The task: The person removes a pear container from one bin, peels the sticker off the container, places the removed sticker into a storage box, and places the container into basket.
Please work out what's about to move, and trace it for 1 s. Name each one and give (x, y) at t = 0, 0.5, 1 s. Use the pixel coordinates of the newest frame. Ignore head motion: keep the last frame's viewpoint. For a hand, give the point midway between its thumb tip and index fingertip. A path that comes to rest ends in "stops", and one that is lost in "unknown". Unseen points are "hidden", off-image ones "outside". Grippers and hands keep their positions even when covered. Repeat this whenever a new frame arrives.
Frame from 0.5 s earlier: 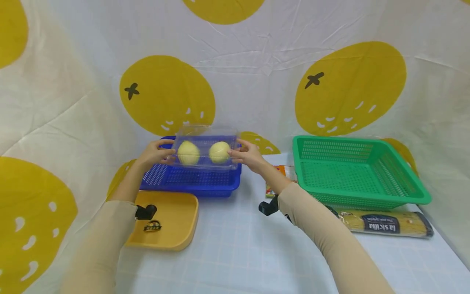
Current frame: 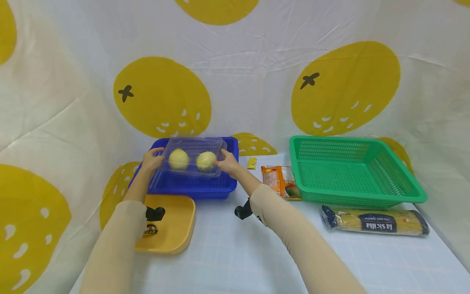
left hand: (159, 154) (161, 162) (160, 166)

